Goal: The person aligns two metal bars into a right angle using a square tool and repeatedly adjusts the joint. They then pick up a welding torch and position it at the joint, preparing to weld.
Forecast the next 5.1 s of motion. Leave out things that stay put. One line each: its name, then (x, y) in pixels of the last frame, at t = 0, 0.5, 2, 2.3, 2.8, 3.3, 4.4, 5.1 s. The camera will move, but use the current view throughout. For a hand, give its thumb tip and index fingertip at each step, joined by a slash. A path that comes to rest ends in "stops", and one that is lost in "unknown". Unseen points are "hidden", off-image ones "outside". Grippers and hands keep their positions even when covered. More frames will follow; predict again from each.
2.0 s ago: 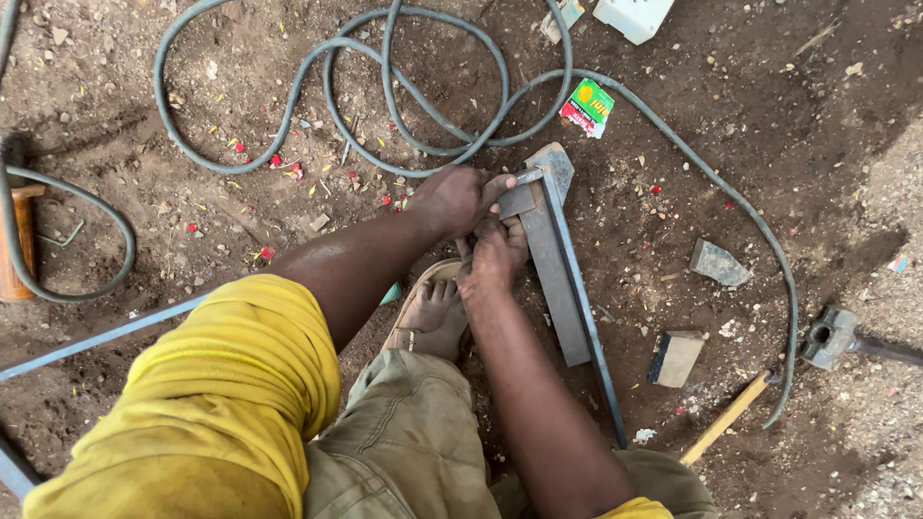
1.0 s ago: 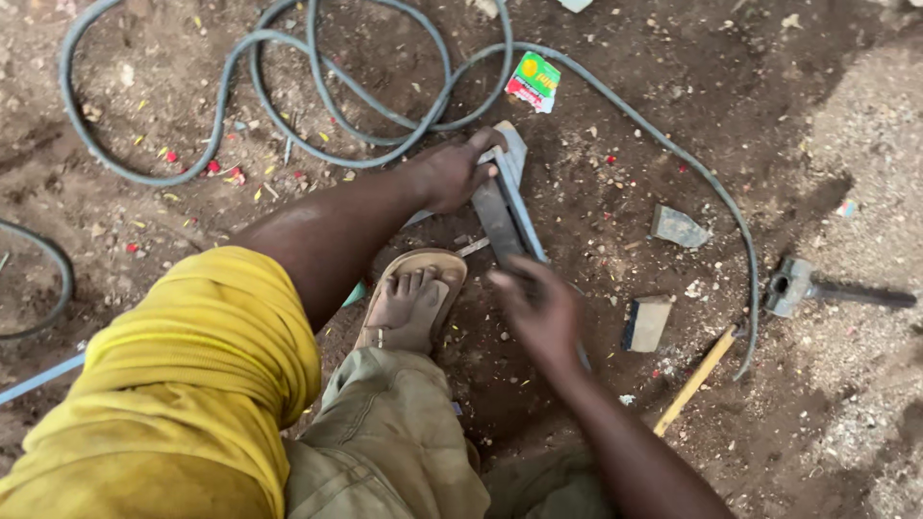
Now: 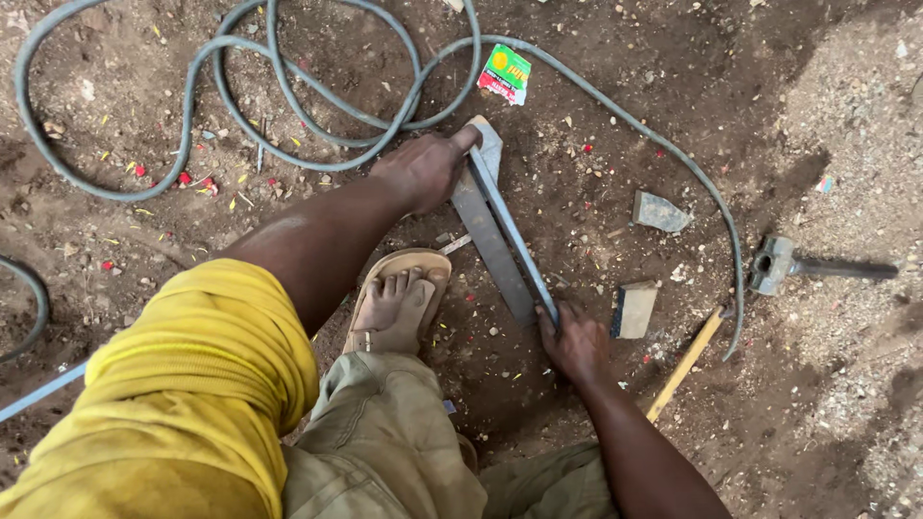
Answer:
long metal bar: (66, 378) (70, 367) (99, 353) (107, 349) (108, 352) (91, 359) (40, 387) (93, 351)
short metal bar: (529, 267) (529, 266) (539, 283) (539, 283) (539, 283) (539, 283) (539, 283) (534, 269)
left hand: (450, 153)/(471, 142) (442, 154)/(475, 134) (435, 190)/(433, 165) (441, 193)/(437, 167) (447, 177)/(470, 141) (453, 176)/(475, 146) (453, 178)/(470, 145) (450, 166)/(470, 148)
right hand: (545, 310)/(554, 302) (544, 310)/(553, 303) (466, 268)/(465, 261) (433, 212)/(427, 206) (429, 199)/(428, 202) (431, 198)/(440, 195) (426, 218)/(431, 202) (545, 317)/(564, 304)

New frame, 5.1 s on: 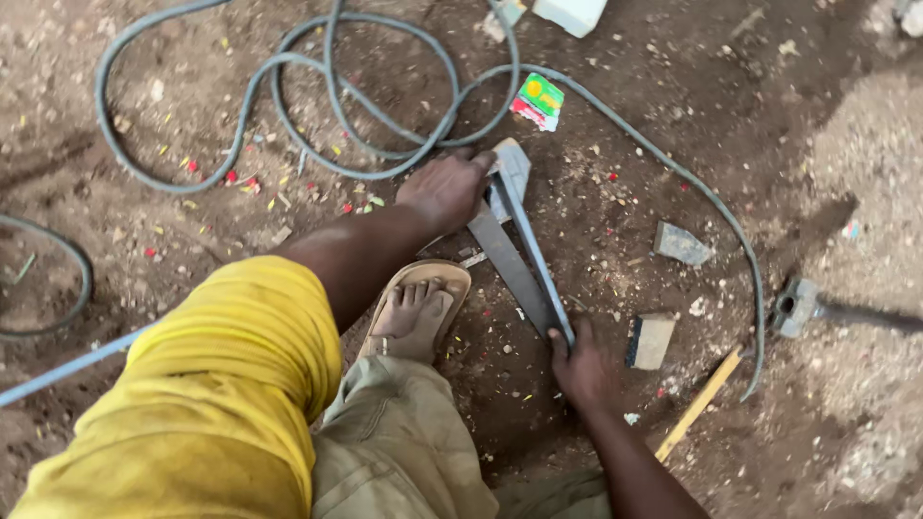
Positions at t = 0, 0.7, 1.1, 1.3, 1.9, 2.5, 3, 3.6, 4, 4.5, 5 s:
long metal bar: (123, 342) (118, 360) (145, 340) (107, 364) (116, 355) (76, 376) (59, 386) (60, 385) (57, 385) (51, 384) (47, 388)
left hand: (470, 179)/(491, 162) (459, 178)/(481, 160) (448, 174)/(477, 157) (462, 182)/(481, 159) (456, 228)/(444, 184) (467, 199)/(468, 167) (474, 191)/(491, 166) (473, 194)/(491, 167) (475, 192)/(491, 167) (473, 190)/(489, 163) (479, 191)/(485, 159)
right hand: (558, 332)/(577, 320) (560, 328)/(570, 321) (560, 324)/(571, 320) (552, 323)/(567, 320) (463, 273)/(467, 253) (432, 224)/(439, 219) (440, 227)/(452, 213) (439, 220)/(452, 210) (439, 221)/(452, 211) (440, 223)/(453, 210) (437, 242)/(450, 231)

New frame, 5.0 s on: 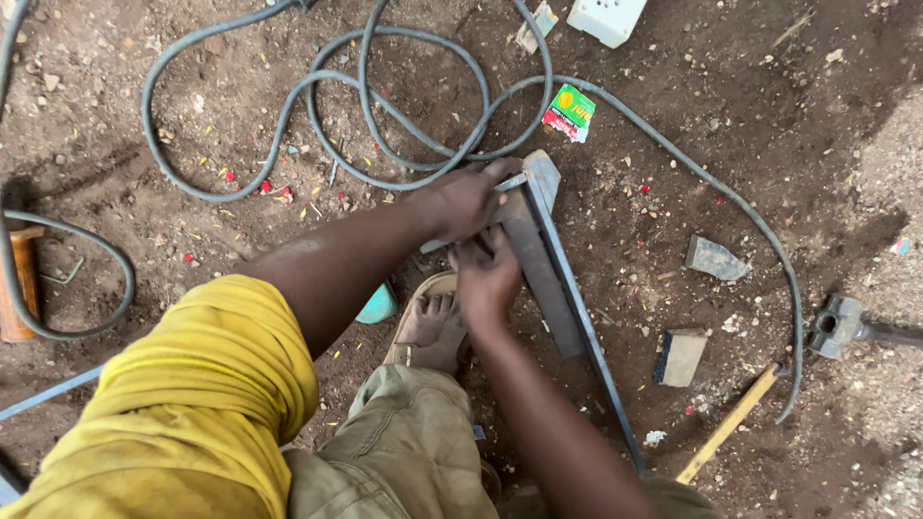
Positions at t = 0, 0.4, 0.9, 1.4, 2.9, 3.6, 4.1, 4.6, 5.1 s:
long metal bar: (84, 378) (153, 330) (203, 316) (209, 312) (234, 297) (249, 292) (194, 323) (196, 325) (178, 338)
short metal bar: (583, 314) (571, 299) (566, 303) (564, 304) (559, 311) (558, 320) (550, 322) stops
metal try square: (532, 257) (519, 270) (519, 270) (519, 270) (519, 270) (519, 270) (519, 270) (532, 259) (537, 259)
left hand: (508, 197)/(515, 163) (500, 174)/(502, 171) (485, 184)/(492, 178) (480, 184)/(489, 178) (477, 178)/(490, 174) (476, 179)/(487, 173) (502, 199)/(516, 168) (494, 195)/(492, 178) (495, 199)/(492, 182)
right hand: (462, 246)/(475, 235) (570, 357)/(596, 335) (575, 349)/(583, 340) (576, 349)/(585, 349) (571, 352)/(581, 342) (574, 352)/(579, 341) (546, 319)/(555, 295) (476, 220)/(479, 216) (474, 226)/(489, 217)

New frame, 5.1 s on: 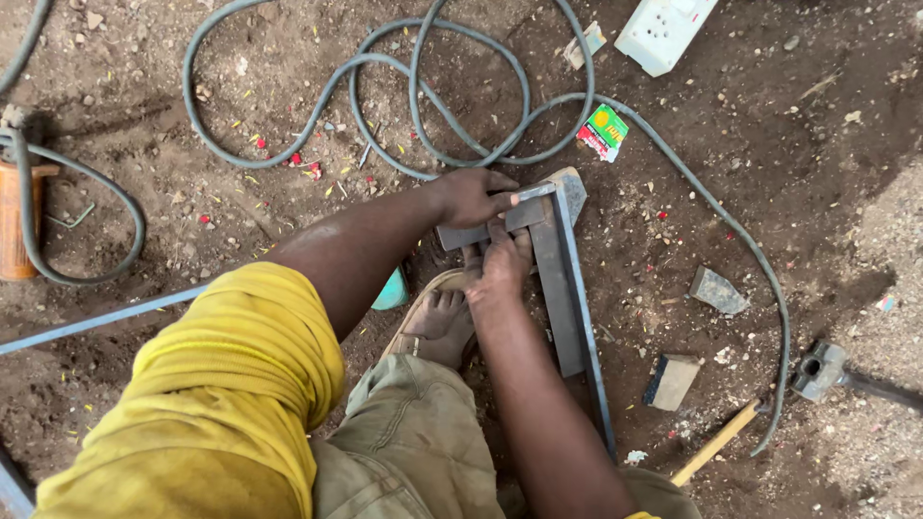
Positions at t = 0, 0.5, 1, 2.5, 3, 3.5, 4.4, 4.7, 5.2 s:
long metal bar: (185, 296) (178, 296) (168, 302) (152, 312) (168, 307) (166, 304) (154, 306) (149, 309) (146, 310)
left hand: (520, 201)/(516, 185) (520, 203)/(515, 186) (520, 205)/(516, 186) (516, 212)/(514, 184) (530, 204)/(557, 173) stops

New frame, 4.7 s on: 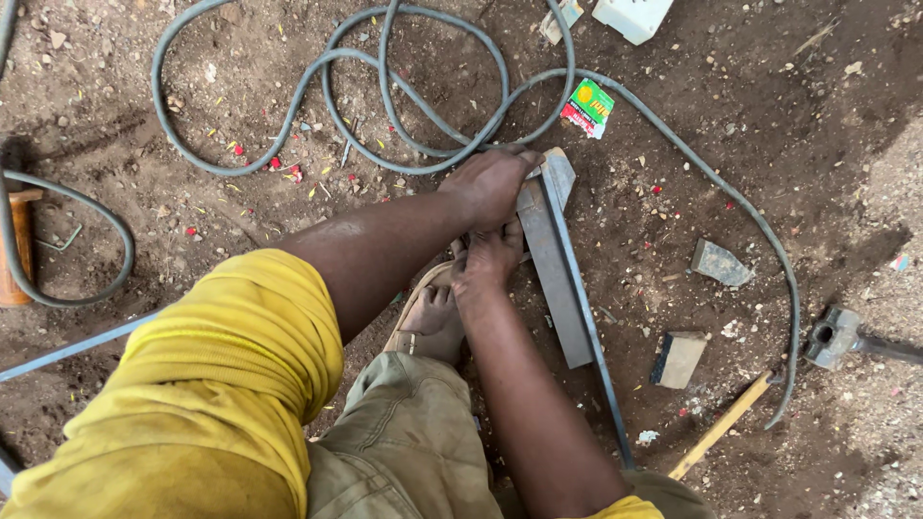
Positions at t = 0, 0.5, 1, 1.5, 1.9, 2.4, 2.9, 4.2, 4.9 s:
long metal bar: (136, 324) (133, 325) (117, 336) (118, 335) (125, 332) (171, 308) (185, 305) (153, 297) (180, 296)
short metal bar: (586, 310) (586, 310) (586, 310) (586, 310) (586, 310) (578, 283) (579, 287) stops
left hand: (507, 192)/(536, 156) (507, 185)/(538, 156) (509, 186)/(537, 156) (506, 192)/(538, 156) (507, 189)/(537, 156) (496, 194)/(526, 156) (494, 199)/(534, 159) (474, 219)/(537, 160) (476, 219)/(531, 157)
right hand: (485, 205)/(498, 199) (484, 206)/(501, 201) (486, 209)/(500, 201) (488, 211)/(501, 202) (494, 214)/(496, 199) (567, 299)/(598, 264) (573, 311)/(582, 307) (568, 314)/(576, 312) (568, 312)/(580, 305)

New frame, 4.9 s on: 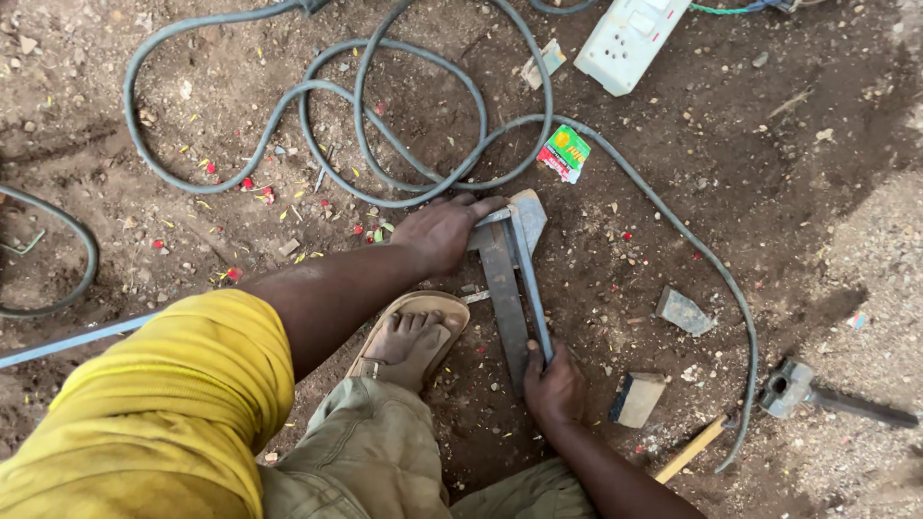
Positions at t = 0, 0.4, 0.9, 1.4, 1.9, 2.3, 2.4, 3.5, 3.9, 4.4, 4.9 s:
long metal bar: (137, 323) (151, 319) (184, 310) (211, 299) (208, 309) (197, 317) (195, 320) (175, 318) (178, 318) (175, 321) (183, 314)
short metal bar: (541, 324) (541, 323) (540, 321) (541, 317) (543, 327) (538, 329) (543, 365) (534, 353) (530, 348) (533, 349) (539, 340)
left hand: (447, 256)/(504, 200) (449, 241)/(503, 199) (448, 236)/(501, 197) (441, 240)/(491, 199) (357, 262)/(366, 240) (350, 260)/(361, 253) (350, 264)/(362, 255) (346, 259)/(364, 251) (342, 270)/(356, 258) (321, 288)/(317, 269) (322, 283)/(310, 261)
right hand: (535, 348)/(547, 341) (534, 347)/(546, 343) (533, 345)/(545, 342) (535, 341)/(550, 337) (533, 341)/(549, 337) (526, 339)/(553, 319) (517, 304)/(545, 266) (502, 223)/(506, 201) (501, 217)/(505, 199) (493, 235)/(511, 187) (512, 414)/(524, 361)

